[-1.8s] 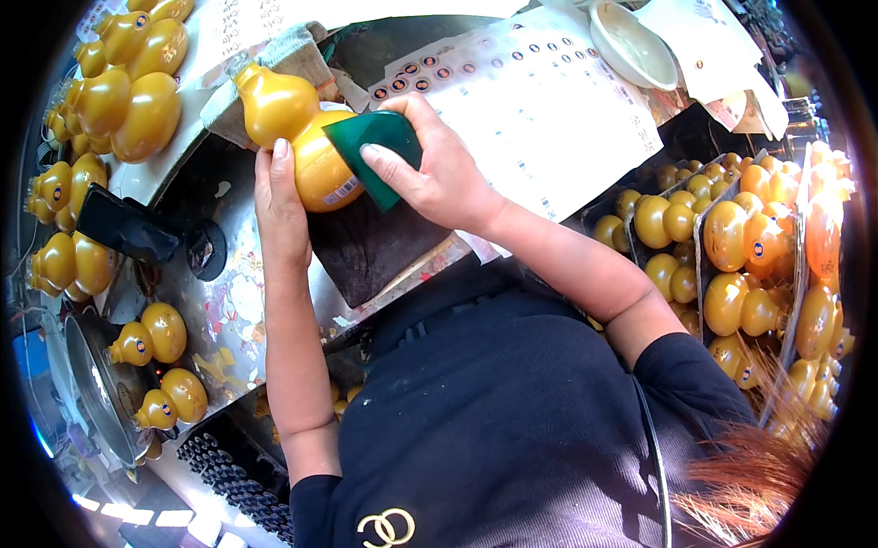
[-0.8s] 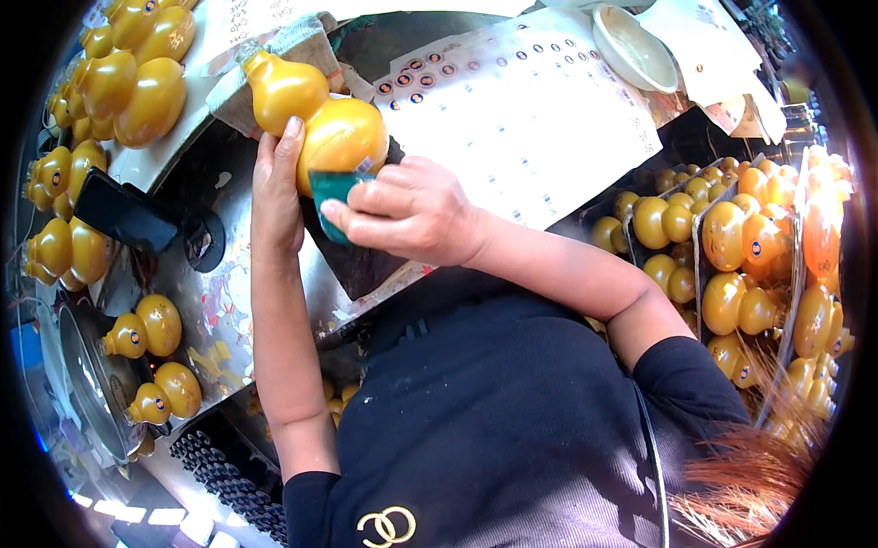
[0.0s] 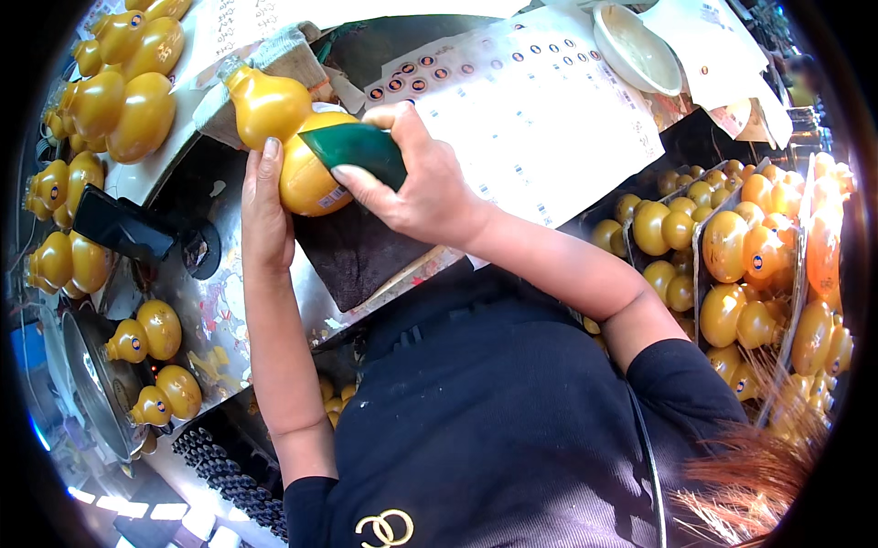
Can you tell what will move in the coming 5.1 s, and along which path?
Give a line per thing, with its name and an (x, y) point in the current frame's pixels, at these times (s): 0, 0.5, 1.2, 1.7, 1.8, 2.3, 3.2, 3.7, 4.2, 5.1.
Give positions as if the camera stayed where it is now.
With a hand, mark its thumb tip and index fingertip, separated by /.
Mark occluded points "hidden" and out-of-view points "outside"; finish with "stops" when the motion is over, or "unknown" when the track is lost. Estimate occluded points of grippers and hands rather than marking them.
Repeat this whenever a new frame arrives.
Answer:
green plastic squeegee: (357, 151) (337, 198) (376, 172) (323, 88) (364, 91) (464, 42) (487, 118) (443, 181) (443, 203) (438, 208)
gold calligraphy decal: hidden hidden hidden hidden hidden outside (394, 40) (302, 187) (315, 183) (315, 183)
left hand: (266, 139)/(284, 123) (265, 138)/(286, 123) (326, 190)/(272, 144) (346, 214)/(255, 158) (339, 215)/(251, 164) (337, 209)/(252, 166) (335, 214)/(255, 164) (337, 221)/(265, 162) (303, 201)/(277, 157) (310, 209)/(273, 158)
right hand: (346, 171)/(374, 118) (363, 214)/(345, 217) (377, 195)/(344, 161) (323, 98)/(313, 66) (370, 53)/(363, 57) outside (417, 52)/(425, 61) (330, 190)/(338, 162) (343, 187)/(349, 121) (346, 185)/(349, 127)

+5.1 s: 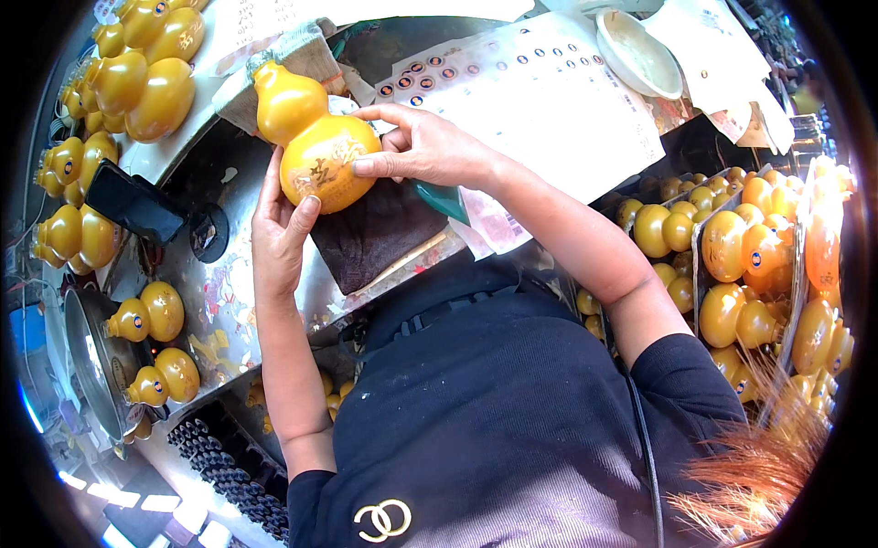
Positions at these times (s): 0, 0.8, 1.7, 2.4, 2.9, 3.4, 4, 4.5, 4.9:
green plastic squeegee: (442, 199) (438, 200) (431, 194) (380, 180) (425, 144) (425, 229) (375, 195) (416, 171) (352, 212)
gold calligraphy decal: (325, 170) (323, 171) (322, 169) (329, 161) (338, 152) (327, 180) (322, 167) stops
left hand: (319, 193)/(285, 146) (313, 195)/(293, 149) (307, 194)/(288, 149) (315, 183)/(291, 143) (342, 197)/(276, 137) (327, 232)/(277, 149) (340, 211)/(277, 145) (348, 222)/(276, 147) (296, 184)/(274, 143)
right hand: (355, 171)/(359, 120) (355, 167)/(359, 125) (372, 130)/(370, 124) (384, 189)/(397, 169) (430, 129)/(428, 133) (363, 166)/(360, 149) (376, 204)/(385, 165) (410, 163)/(426, 142) (373, 229)/(370, 223)

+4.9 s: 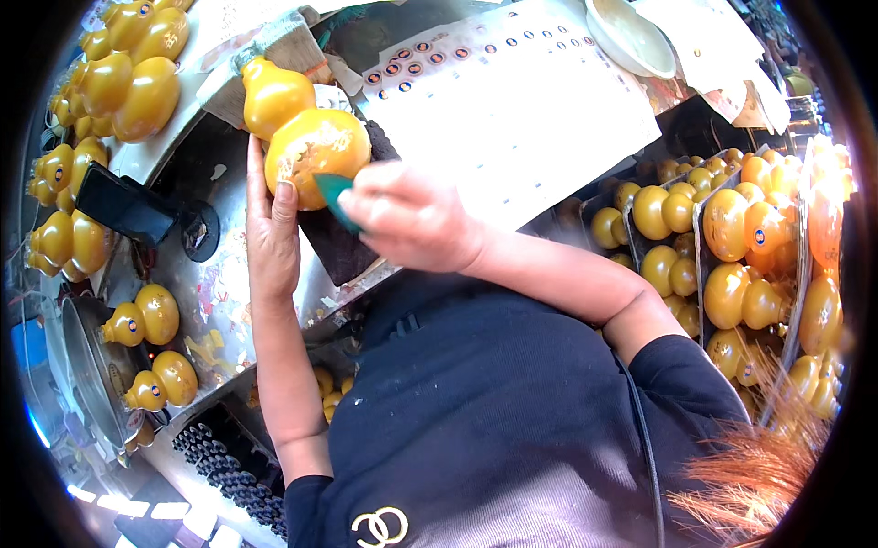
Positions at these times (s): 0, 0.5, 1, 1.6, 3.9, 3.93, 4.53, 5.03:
green plastic squeegee: (340, 199) (421, 163) (404, 171) (412, 176) (411, 134) (402, 128) (373, 127) (371, 126)
gold calligraphy decal: (310, 153) (309, 161) (310, 171) (307, 170) (312, 172) stops
left hand: (282, 174)/(260, 135) (273, 166)/(265, 140) (262, 167)/(273, 143) (267, 163)/(268, 144) (232, 177)/(252, 150) (225, 179)/(241, 149) (251, 163)/(266, 138) (258, 147)/(282, 136)
right hand: (363, 216)/(358, 209) (340, 116)/(358, 120) (323, 128)/(335, 133) (327, 127)/(335, 135) (391, 66)/(369, 102) (409, 58)/(377, 87) (361, 120)/(378, 93) (359, 120)/(376, 94)

